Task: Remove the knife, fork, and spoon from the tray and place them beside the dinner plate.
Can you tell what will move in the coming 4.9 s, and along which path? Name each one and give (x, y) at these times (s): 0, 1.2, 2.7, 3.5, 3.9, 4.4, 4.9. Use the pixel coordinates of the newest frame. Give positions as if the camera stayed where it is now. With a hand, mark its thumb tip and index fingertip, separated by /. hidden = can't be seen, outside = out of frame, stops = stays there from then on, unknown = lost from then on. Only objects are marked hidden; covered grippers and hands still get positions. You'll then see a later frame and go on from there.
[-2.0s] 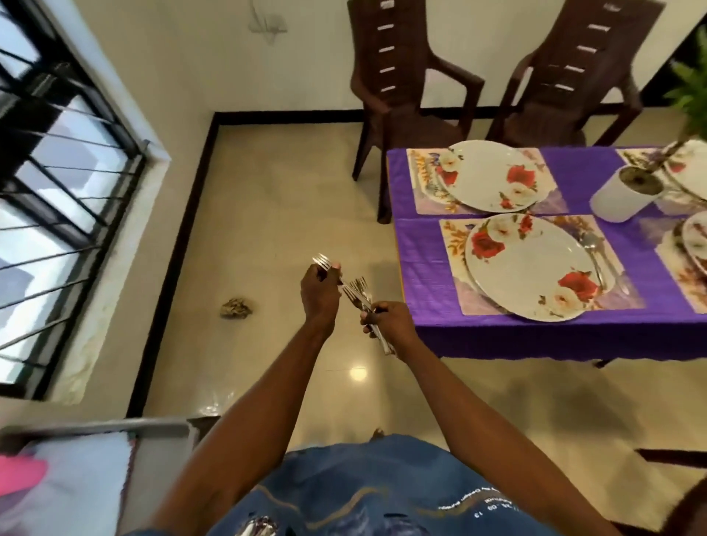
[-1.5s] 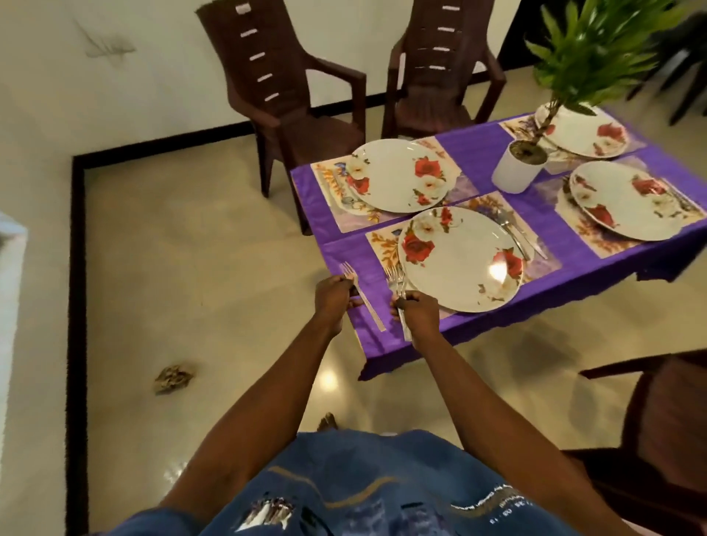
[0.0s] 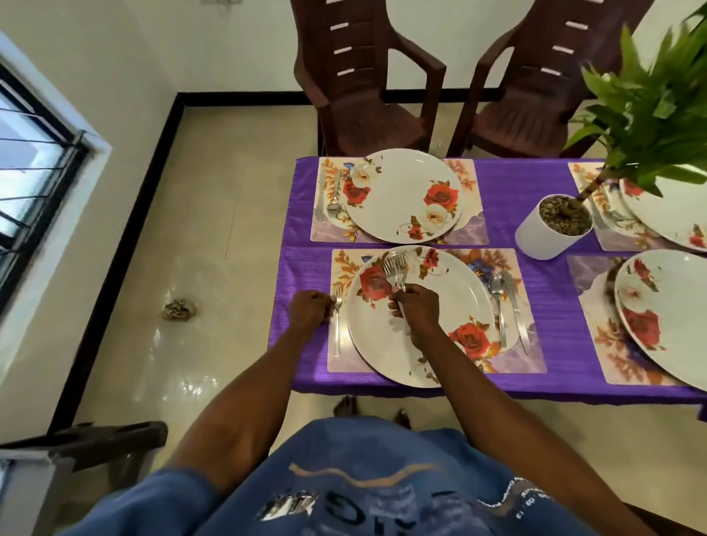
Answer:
silver fork: hidden (578, 328) (603, 322) (591, 326) stops
silver fork: (399, 285) (601, 341) (705, 311) (695, 310) (697, 302) outside outside
left hand: (330, 299)/(332, 305) (584, 333)/(587, 337) (616, 313)/(631, 322) (604, 314)/(600, 308) (624, 286)/(615, 284) outside outside
right hand: (397, 294)/(394, 292) (584, 342)/(585, 342) (693, 318)/(694, 314) (687, 311)/(683, 309) (690, 303)/(686, 300) outside outside

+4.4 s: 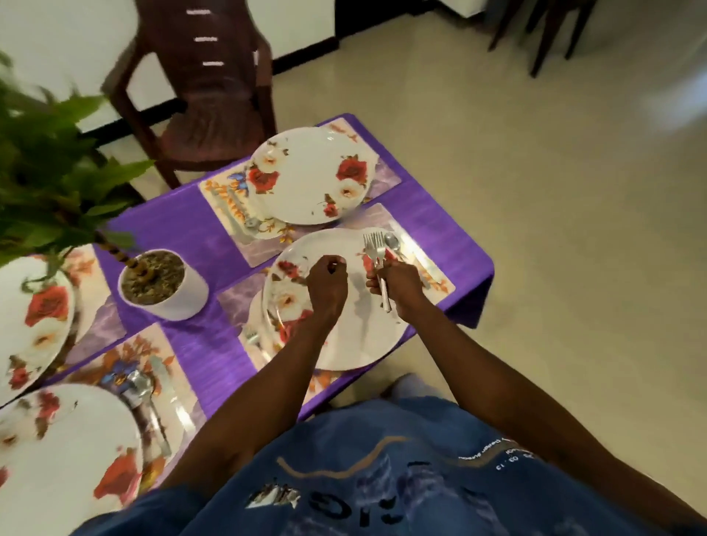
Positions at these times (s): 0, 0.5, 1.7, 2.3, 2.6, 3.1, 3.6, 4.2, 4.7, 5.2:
silver fork: hidden hidden (454, 101) (321, 83) (278, 62) (246, 84) (233, 144) (305, 143) (354, 127) (352, 138)
silver fork: (380, 271) (442, 220) (480, 90) (334, 66) (282, 40) (239, 69) (208, 133) (287, 166) (308, 153) (306, 157)
left hand: (339, 262)/(344, 262) (415, 213)/(418, 216) (454, 100)/(458, 98) (323, 80)/(323, 77) (281, 61)/(278, 54) (243, 81)/(241, 79) (225, 142)/(226, 145) (308, 145)/(309, 150) (354, 129)/(359, 133) (356, 137)/(356, 142)
right hand: (378, 274)/(371, 268) (434, 222)/(435, 224) (478, 94)/(475, 93) (336, 72)/(335, 70) (284, 45)/(284, 44) (241, 71)/(244, 72) (213, 134)/(217, 130) (286, 162)/(291, 160) (307, 149)/(311, 151) (307, 155)/(310, 156)

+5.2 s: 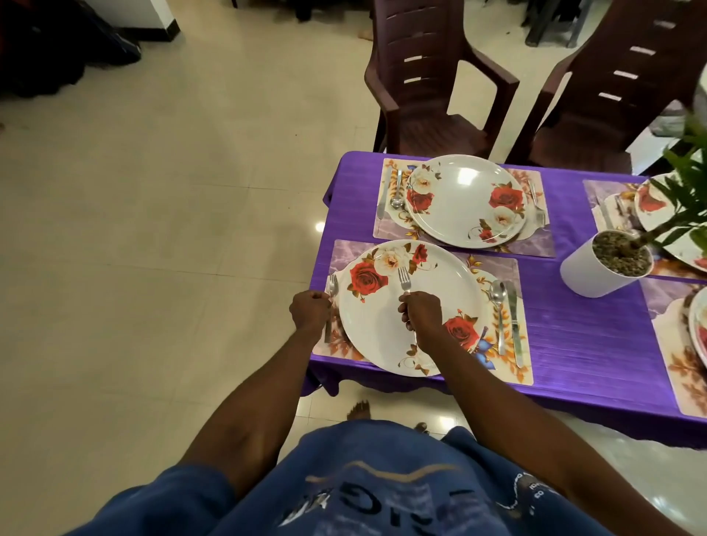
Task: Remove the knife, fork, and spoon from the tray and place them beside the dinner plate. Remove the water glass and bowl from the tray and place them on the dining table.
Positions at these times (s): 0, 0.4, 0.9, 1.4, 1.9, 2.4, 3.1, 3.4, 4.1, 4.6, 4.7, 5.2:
silver fork: (408, 298) (408, 298) (434, 305) (658, 351) outside outside (674, 366) (679, 359) stops
left hand: (324, 306)/(330, 301) (324, 303)/(328, 299) (367, 272)/(368, 273) (609, 332)/(605, 340) outside outside (678, 360)/(668, 362) (681, 350)/(676, 351) (675, 349)/(670, 351) outside outside outside
right hand: (407, 298)/(400, 301) (408, 300)/(402, 302) (433, 306)/(423, 300) (655, 366)/(649, 349) outside outside outside outside outside outside outside outside

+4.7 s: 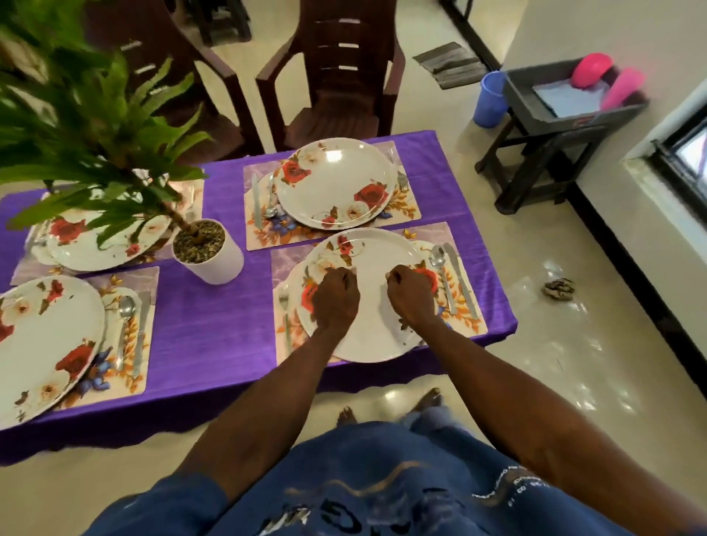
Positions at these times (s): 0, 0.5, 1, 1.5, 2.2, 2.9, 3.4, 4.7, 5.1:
pink plastic cup: (622, 88) (622, 88) (622, 88) (622, 88) (622, 88) (622, 88) (624, 85) (483, 40) (433, 62)
left hand: (347, 270)/(349, 279) (523, 237)/(518, 245) (601, 224)/(596, 225) (574, 135)/(569, 132) (578, 71)/(574, 74) (601, 59)/(597, 62) (596, 63)/(593, 68) (500, 25)/(475, 32) (443, 36)/(422, 48)
right hand: (392, 274)/(389, 280) (560, 245)/(553, 249) (659, 247)/(647, 253) (634, 148)/(627, 150) (619, 82)/(612, 85) (625, 77)/(636, 74) (620, 82)/(620, 87) (489, 1)/(484, 7) (428, 36)/(428, 41)

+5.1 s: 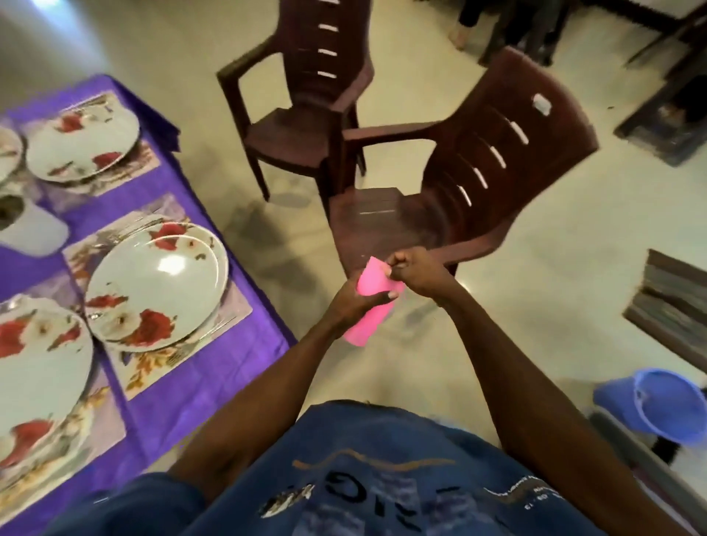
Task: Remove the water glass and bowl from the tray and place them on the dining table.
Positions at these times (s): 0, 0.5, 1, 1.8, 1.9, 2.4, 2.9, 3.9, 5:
pink plastic cup: hidden hidden hidden (174, 243) (155, 242) (54, 214) (43, 241) (58, 249) (58, 249)
pink plastic cup: (372, 302) (337, 269) (309, 274) (208, 275) (193, 273) (141, 246) (125, 245) (125, 206) (78, 89)
left hand: (398, 294)/(382, 276) (352, 234)/(334, 238) (310, 240)/(295, 242) (186, 242)/(170, 243) (166, 242)/(157, 246) (98, 227)/(107, 236) (79, 229)/(91, 235) (83, 201)/(94, 196) (39, 62)/(58, 77)
right hand: (390, 274)/(389, 276) (326, 238)/(339, 236) (305, 238)/(298, 241) (161, 242)/(156, 228) (129, 230)/(133, 220) (58, 211)/(39, 186) (56, 235)/(24, 217) (73, 184)/(78, 191) (27, 51)/(26, 65)

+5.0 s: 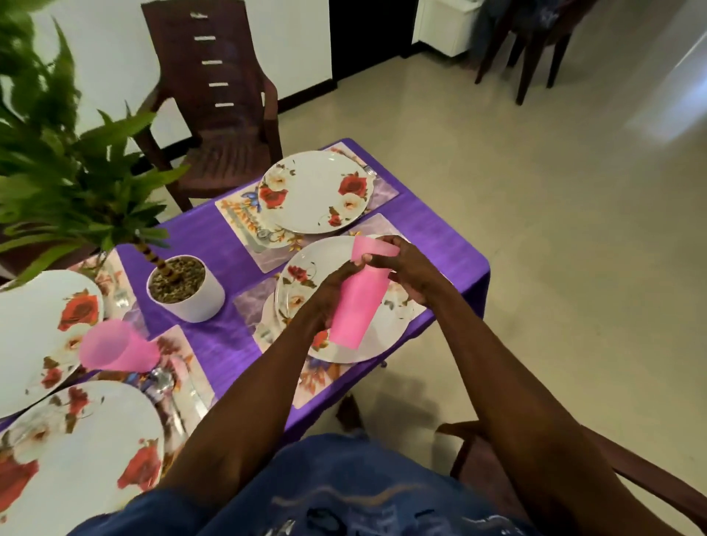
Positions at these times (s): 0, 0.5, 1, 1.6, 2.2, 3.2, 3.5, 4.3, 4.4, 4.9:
pink plastic cup: (374, 256) (382, 194) (370, 207) stops
pink plastic cup: hidden hidden hidden hidden hidden hidden (470, 82) (331, 41) (317, 31) (257, 53)
pink plastic cup: (358, 306) (351, 286) (346, 270) (359, 260) (447, 239) (519, 145) (467, 111) (347, 69) (336, 64) (292, 99)
right hand: (362, 259)/(372, 245) (370, 208)/(395, 181) (363, 222)/(379, 192) (377, 225)/(413, 191) (461, 201)/(460, 206) (524, 122)/(520, 124) (477, 79)/(475, 80) (333, 34)/(321, 41) (319, 25)/(305, 28) (261, 45)/(242, 52)

